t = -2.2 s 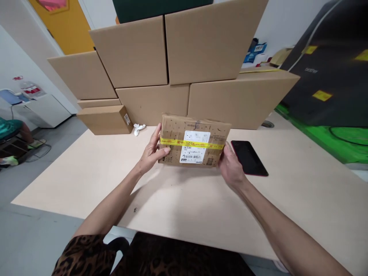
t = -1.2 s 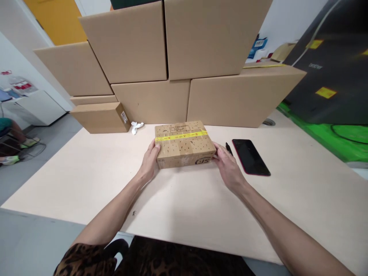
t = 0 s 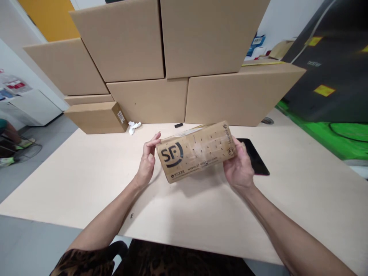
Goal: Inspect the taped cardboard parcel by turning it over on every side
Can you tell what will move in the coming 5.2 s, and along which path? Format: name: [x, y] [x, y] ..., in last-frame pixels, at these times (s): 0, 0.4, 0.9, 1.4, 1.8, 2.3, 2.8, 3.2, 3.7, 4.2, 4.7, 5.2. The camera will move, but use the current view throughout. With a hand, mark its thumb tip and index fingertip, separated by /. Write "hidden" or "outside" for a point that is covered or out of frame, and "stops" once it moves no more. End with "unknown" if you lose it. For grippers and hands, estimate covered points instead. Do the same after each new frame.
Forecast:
cardboard parcel with yellow tape: [196, 152] [189, 154] [187, 153] [191, 154] [189, 156] [188, 153] [189, 157] stops
black marker pen: [231, 160] [231, 160] [231, 160] [231, 160] [231, 160] [231, 160] [231, 160] [231, 160] [232, 157] [265, 139] [277, 156] [246, 205]
left hand: [152, 156]/[159, 141] [147, 145]/[155, 136] [139, 142]/[156, 138] [159, 148]/[157, 133] [149, 146]/[150, 132] [155, 146]/[152, 134] [161, 142]/[163, 137] [161, 141]/[159, 136] stops
right hand: [240, 144]/[226, 136] [230, 146]/[217, 139] [229, 153]/[214, 139] unknown

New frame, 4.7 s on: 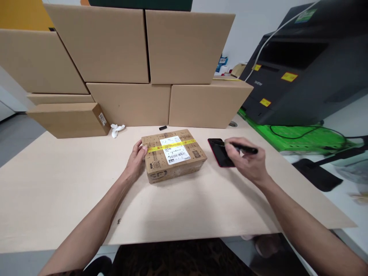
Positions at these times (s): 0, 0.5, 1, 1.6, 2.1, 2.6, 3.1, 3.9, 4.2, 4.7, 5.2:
cardboard parcel with yellow tape: [173, 154] [173, 154] [173, 154] [173, 154] [173, 154] [173, 154] [173, 154] [173, 154] [173, 154] [173, 147] [168, 145]
black marker pen: [238, 146] [221, 185] [221, 185] [221, 185] [221, 185] [221, 185] [221, 185] [221, 185] [219, 167] hidden hidden
smartphone in red case: [221, 152] [221, 152] [221, 152] [228, 154] [222, 158] [210, 154] [222, 141] [214, 146] stops
left hand: [147, 144]/[144, 139] [147, 144]/[144, 139] [145, 143]/[135, 135] [210, 189]/[198, 156] [219, 173]/[209, 156] [216, 169]/[208, 152] [213, 182]/[199, 157] [145, 158]/[141, 145] [140, 152]/[134, 142] [143, 144]/[146, 134] [129, 140]/[144, 137]
right hand: [224, 145]/[222, 148] [217, 164]/[212, 154] [212, 155]/[223, 147] [226, 153]/[225, 142] [214, 157]/[213, 145] [209, 153]/[211, 142] [222, 139]/[225, 140] [209, 158]/[211, 156] [204, 162]/[202, 158] [200, 135]/[186, 138] [203, 141]/[192, 140]

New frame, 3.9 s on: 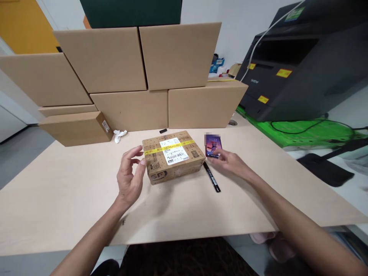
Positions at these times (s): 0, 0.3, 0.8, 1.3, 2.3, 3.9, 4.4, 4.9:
cardboard parcel with yellow tape: [173, 156] [173, 156] [170, 148] [165, 146] [168, 135] hidden hidden [169, 156]
black marker pen: [212, 176] [211, 164] hidden hidden hidden hidden [199, 153] [199, 153]
left hand: [146, 160]/[142, 148] [141, 155]/[135, 146] [143, 147]/[146, 138] [130, 144]/[145, 141] [155, 169]/[143, 144] unknown
right hand: [210, 158]/[212, 156] [205, 162]/[204, 158] [198, 136]/[186, 139] [201, 141]/[191, 141] [205, 141]/[198, 139] unknown

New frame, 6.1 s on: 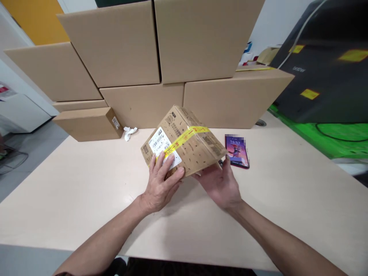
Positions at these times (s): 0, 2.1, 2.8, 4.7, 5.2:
cardboard parcel with yellow tape: [183, 143] [184, 147] [185, 144] [194, 170] [178, 158]
left hand: [175, 178]/[180, 170] [166, 175]/[167, 145] [169, 180]/[169, 151] [168, 206]/[150, 151] [139, 143]/[149, 143]
right hand: [227, 158]/[202, 153] [207, 161]/[196, 152] [214, 157]/[201, 152] unknown

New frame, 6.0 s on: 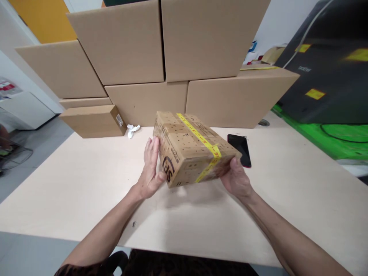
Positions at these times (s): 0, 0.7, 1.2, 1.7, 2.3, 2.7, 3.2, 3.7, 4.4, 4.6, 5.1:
cardboard parcel with yellow tape: [194, 149] [195, 151] [187, 153] [196, 157] [201, 154] [175, 144] [175, 145] [172, 145] [181, 145] [189, 150] [194, 158]
left hand: [163, 178]/[157, 141] [167, 162]/[159, 137] [168, 154]/[168, 155] unknown
right hand: [232, 155]/[213, 142] [232, 143]/[210, 148] [215, 156]/[206, 143] [238, 146]/[210, 137] [238, 141]/[214, 141] [222, 180]/[201, 152] [206, 156]/[205, 143] [204, 154]/[207, 139] [215, 153]/[206, 148] [212, 158]/[203, 146] [211, 162]/[209, 144]

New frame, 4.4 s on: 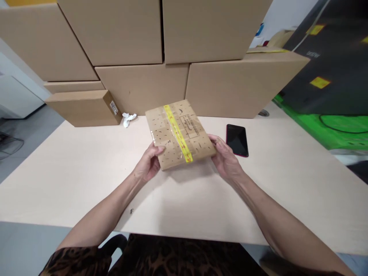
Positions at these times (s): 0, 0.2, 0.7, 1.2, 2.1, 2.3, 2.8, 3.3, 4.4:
cardboard parcel with yellow tape: [179, 134] [187, 139] [193, 147] [204, 131] [188, 150] [192, 147] [196, 142] [196, 138] [184, 133]
left hand: [165, 148]/[165, 138] [171, 157]/[171, 138] [170, 152]/[174, 140] [172, 157]/[157, 131] [161, 149]/[160, 127] [156, 145]/[160, 126] [165, 152]/[161, 129] [145, 129]/[167, 131] [153, 136]/[158, 144]
right hand: [214, 141]/[204, 137] [211, 147]/[202, 135] [209, 151]/[208, 133] [215, 149]/[217, 137] [206, 155]/[206, 135] [210, 149]/[208, 133] [218, 140]/[215, 134] unknown

